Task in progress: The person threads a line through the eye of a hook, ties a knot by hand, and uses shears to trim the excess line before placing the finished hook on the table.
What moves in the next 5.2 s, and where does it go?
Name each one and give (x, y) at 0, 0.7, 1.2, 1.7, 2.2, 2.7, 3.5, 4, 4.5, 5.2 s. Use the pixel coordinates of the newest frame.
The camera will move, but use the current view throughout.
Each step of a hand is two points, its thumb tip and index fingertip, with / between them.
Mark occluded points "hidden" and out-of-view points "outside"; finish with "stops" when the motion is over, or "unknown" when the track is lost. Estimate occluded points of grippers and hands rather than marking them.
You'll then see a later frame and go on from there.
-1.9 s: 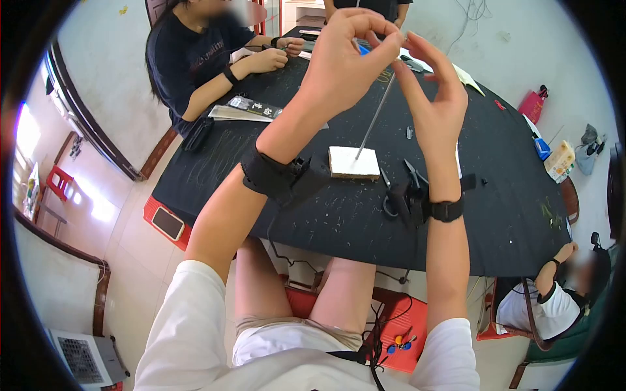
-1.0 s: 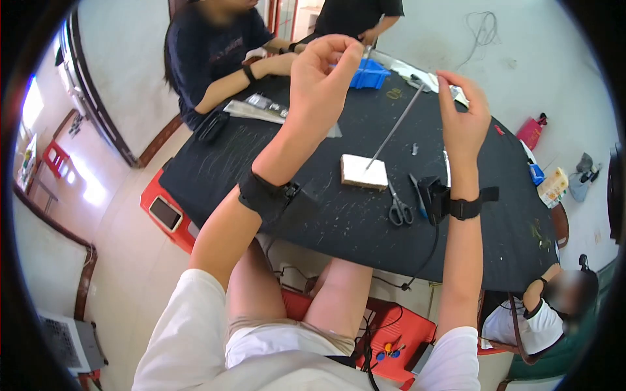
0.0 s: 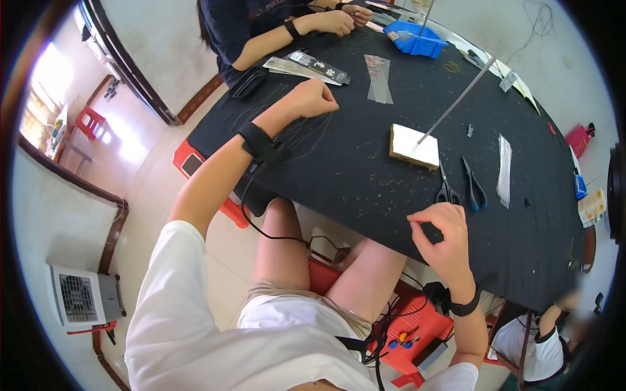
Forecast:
thin fishing line with hook: (374, 164) (384, 160) (416, 143) (501, 214) (537, 242) (532, 193) (555, 189) (527, 168) (460, 142) (459, 128)
left hand: (334, 108)/(328, 105) (335, 102)/(329, 101) (334, 100)/(328, 100) (370, 110)/(357, 111) (384, 195)/(396, 177) (390, 192)/(400, 177) (386, 190)/(395, 177) (480, 148)/(483, 151) (457, 149)/(454, 168) (456, 142)/(461, 155)
right hand: (419, 224)/(417, 220) (438, 226)/(438, 222) (488, 189)/(486, 183) (504, 220)/(502, 216) (544, 237)/(542, 237) (536, 197)/(538, 192) (573, 182)/(570, 179) (540, 165)/(532, 161) (477, 139)/(469, 134) (439, 164)/(435, 154)

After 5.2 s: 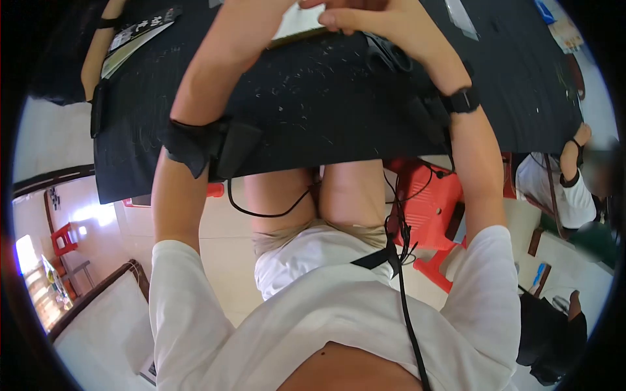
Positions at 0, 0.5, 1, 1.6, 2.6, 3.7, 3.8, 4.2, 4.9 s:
left hand: outside outside outside outside outside/(359, 4) outside outside outside outside
right hand: (330, 20)/(315, 9) (329, 10)/(316, 6) (329, 7)/outside (325, 23)/(315, 20) outside outside outside outside outside

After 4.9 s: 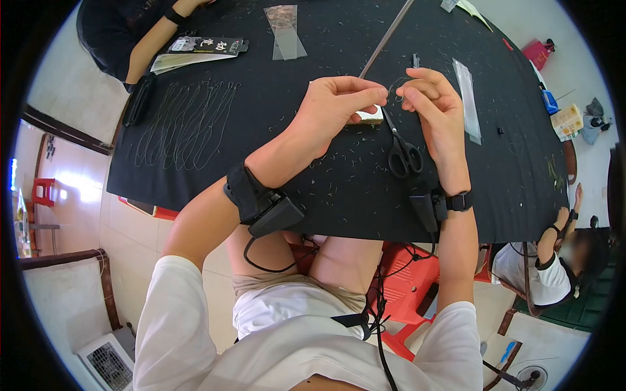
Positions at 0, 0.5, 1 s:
thin fishing line with hook: (394, 83) (394, 97) (394, 100)

